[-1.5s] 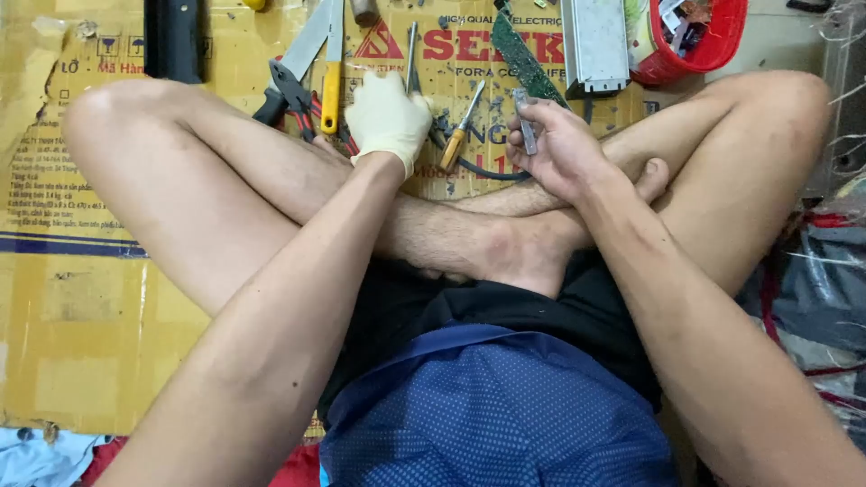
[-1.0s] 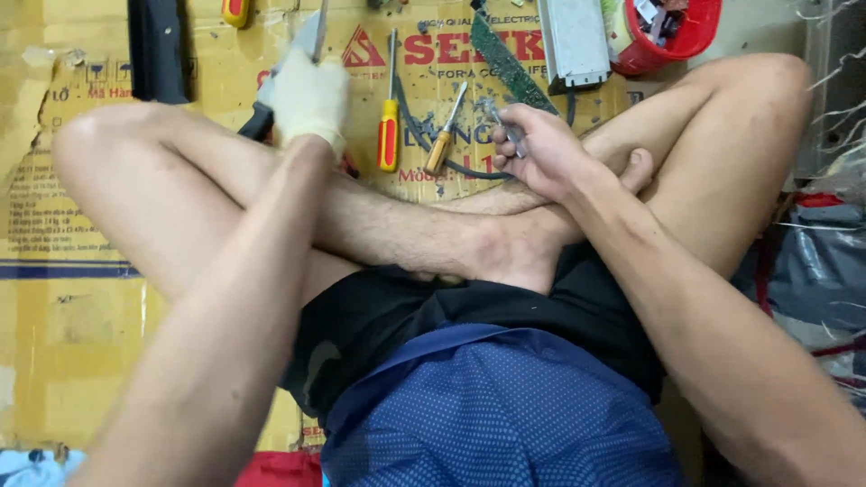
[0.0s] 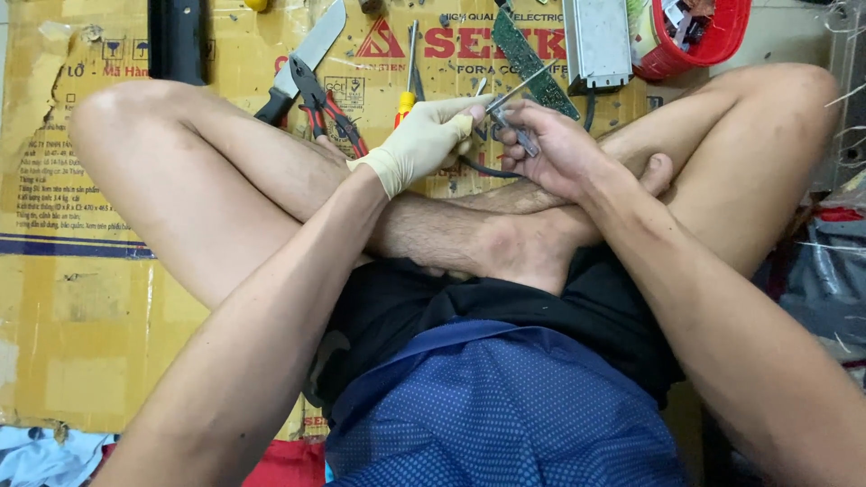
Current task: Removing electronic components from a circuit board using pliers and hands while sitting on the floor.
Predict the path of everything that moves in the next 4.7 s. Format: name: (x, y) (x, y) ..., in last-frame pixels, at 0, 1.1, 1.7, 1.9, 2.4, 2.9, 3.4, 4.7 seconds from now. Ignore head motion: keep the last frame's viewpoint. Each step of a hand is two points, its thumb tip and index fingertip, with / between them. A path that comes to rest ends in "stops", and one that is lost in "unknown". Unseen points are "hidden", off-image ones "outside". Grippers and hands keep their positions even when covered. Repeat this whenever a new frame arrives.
small silver metal strip: (516, 130) (509, 124) (509, 126) (505, 122) (500, 120) (490, 118) (500, 118) (500, 121)
left hand: (478, 110)/(493, 101) (484, 124)/(492, 99) (473, 116)/(488, 113) (478, 117)/(487, 101) (478, 118)/(490, 103) (464, 98)/(479, 100) (473, 93)/(480, 122) (470, 92)/(479, 118)
right hand: (504, 114)/(510, 110) (495, 120)/(499, 114) (497, 122)/(497, 117) (495, 120)/(494, 118) (493, 121)/(494, 121) (494, 126)/(490, 128) (509, 117)/(505, 125) (509, 121)/(497, 130)

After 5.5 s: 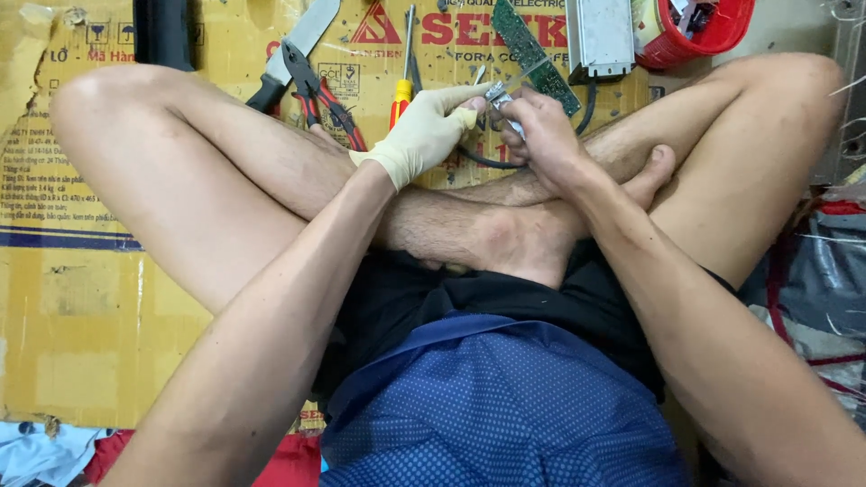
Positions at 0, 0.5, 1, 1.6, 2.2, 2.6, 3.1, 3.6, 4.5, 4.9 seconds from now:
small silver metal strip: (505, 108) (506, 111) (516, 86) (516, 86) (514, 85) (511, 89) (515, 82) (516, 80) (491, 89) (492, 84)
left hand: (477, 104)/(491, 93) (483, 120)/(490, 78) (484, 117)/(489, 84) (480, 120)/(483, 76) (480, 120)/(482, 84) (482, 121)/(482, 88) (485, 117)/(476, 85) (477, 96)/(471, 76) (477, 102)/(481, 97) (478, 99)/(486, 104)
right hand: (507, 109)/(498, 114) (496, 112)/(492, 117) (527, 88)/(506, 92) (519, 101)/(499, 95) (514, 102)/(497, 93) (512, 106)/(497, 99) (514, 100)/(500, 94) (511, 107)/(509, 104) (504, 107)/(501, 118) (504, 106)/(503, 116)

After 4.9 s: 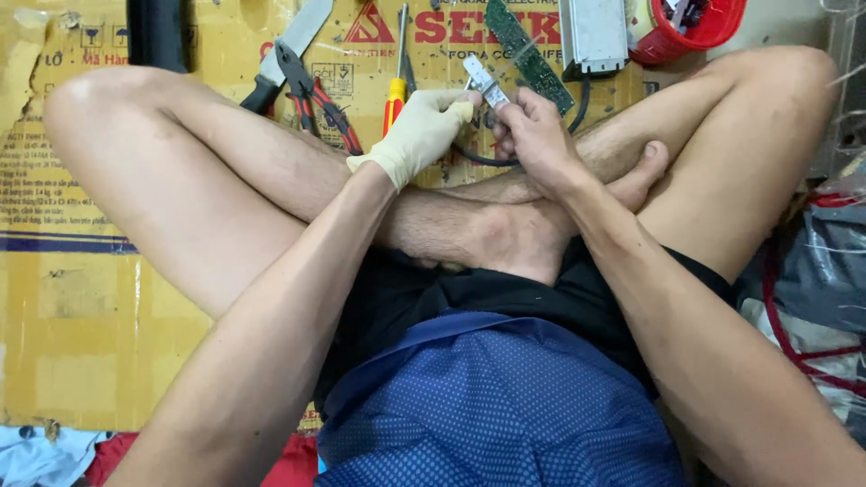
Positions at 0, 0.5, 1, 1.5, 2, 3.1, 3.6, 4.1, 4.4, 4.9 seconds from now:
yellow-handled knife: (471, 100) (473, 98) (469, 98) (461, 101) (449, 106) (446, 106) (450, 105) (452, 107) (445, 97) (451, 98)
small silver metal strip: (487, 85) (495, 82) (494, 83) (507, 75) stops
left hand: (473, 100)/(481, 105) (470, 100)/(467, 111) (466, 101)/(454, 107) (461, 100)/(438, 118) (447, 103)/(424, 113) (446, 103)/(419, 115) (452, 104)/(424, 116) (453, 106)/(423, 117) (447, 93)/(420, 110) (452, 96)/(425, 114)
right hand: (500, 107)/(498, 117) (505, 102)/(502, 112) (502, 106)/(497, 112) (515, 102)/(511, 103) (509, 98)/(500, 105) stops

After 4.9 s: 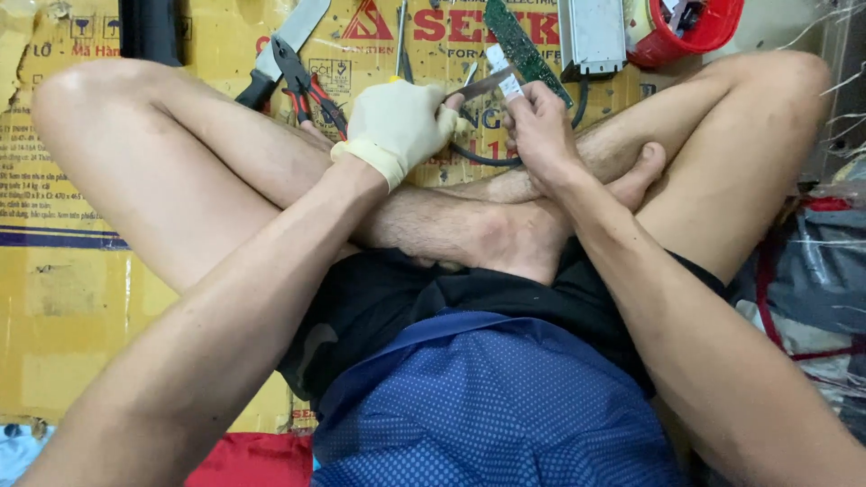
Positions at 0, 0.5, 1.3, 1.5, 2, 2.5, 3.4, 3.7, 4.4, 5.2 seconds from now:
yellow-handled knife: (453, 99) (459, 106) (433, 56) (448, 68) (482, 96) (468, 73) (480, 90) (485, 102) (481, 97) (477, 96)
small silver metal strip: (505, 74) (505, 71) (503, 77) (506, 73) (492, 82) (487, 97) (513, 87) (504, 96) stops
left hand: (454, 97)/(427, 114) (458, 106)/(438, 114) (431, 79)/(440, 32) (452, 69)/(466, 42) (479, 104)/(480, 66) (466, 81)/(472, 65) (481, 90)/(467, 52) (486, 99)/(474, 63) (484, 97)/(477, 68) (485, 102)/(493, 75)
right hand: (509, 96)/(506, 105) (513, 98)/(504, 99) (511, 101)/(501, 95) (510, 100)/(503, 98) (490, 112)/(479, 100) (489, 112)/(484, 113) (523, 83)/(533, 109) (509, 95)/(521, 115) (511, 98)/(519, 116) (507, 96)/(497, 114)

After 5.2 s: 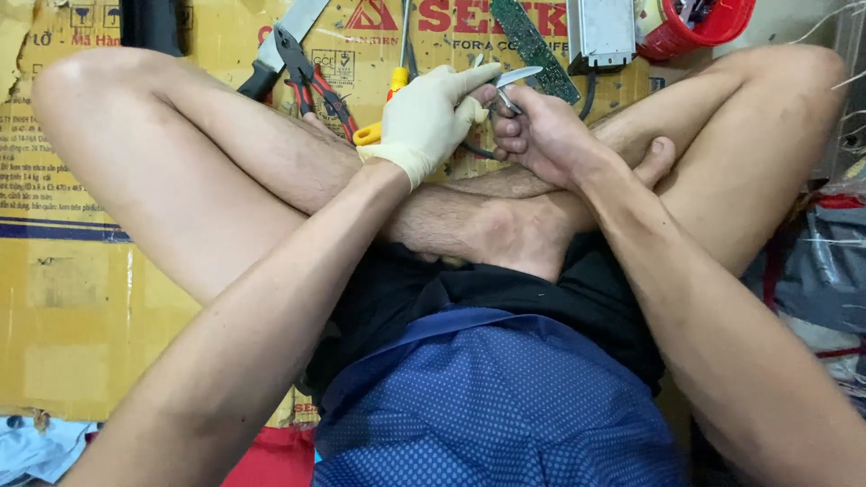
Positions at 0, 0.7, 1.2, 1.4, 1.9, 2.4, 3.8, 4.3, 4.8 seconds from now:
yellow-handled knife: (476, 89) (486, 99) (478, 84) (489, 96) (491, 93) (482, 87) (472, 71) (480, 89) (468, 77)
small silver metal strip: (503, 95) (504, 82) (501, 82) (501, 78) (506, 80) (500, 86) (485, 106) (498, 96) (500, 88)
left hand: (485, 95)/(493, 68) (489, 94)/(492, 96) (479, 78)/(483, 93) (489, 92)/(491, 102) (489, 90)/(488, 100) (486, 89)/(479, 59) (474, 77)/(479, 71) (478, 98)/(478, 79) (471, 84)/(467, 82)
right hand: (507, 90)/(497, 108) (514, 89)/(492, 101) (517, 92)/(518, 106) (515, 85)/(504, 102) (520, 83)/(510, 100) (511, 94)/(501, 104) (488, 112)/(480, 130) (505, 95)/(496, 101) (508, 88)/(502, 80)

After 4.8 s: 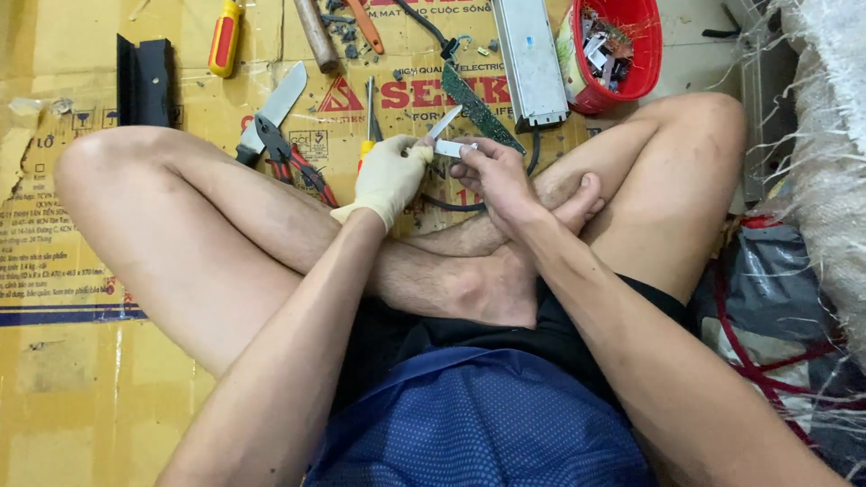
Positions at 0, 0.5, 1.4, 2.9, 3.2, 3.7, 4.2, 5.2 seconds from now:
yellow-handled knife: (425, 142) (424, 143) (442, 158) (390, 144) (404, 155) (393, 150) (371, 151) (316, 146)
small silver metal strip: (455, 149) (456, 145) (457, 142) (470, 122) hidden hidden hidden hidden
green circuit board: (480, 111) (480, 111) (480, 111) (480, 111) (480, 111) (480, 111) (446, 132) (442, 140)
left hand: (428, 148)/(425, 146) (428, 145)/(431, 144) (444, 164)/(441, 129) (393, 140)/(405, 135) (412, 159)/(402, 146) (411, 153)/(400, 144) (387, 153)/(367, 125) (409, 169)/(404, 174)
right hand: (462, 149)/(456, 141) (465, 147)/(464, 136) (459, 156)/(462, 154) (471, 153)/(461, 141) (524, 98)/(518, 100) (534, 89)/(541, 75) (466, 169)/(464, 155) (497, 170)/(488, 146)

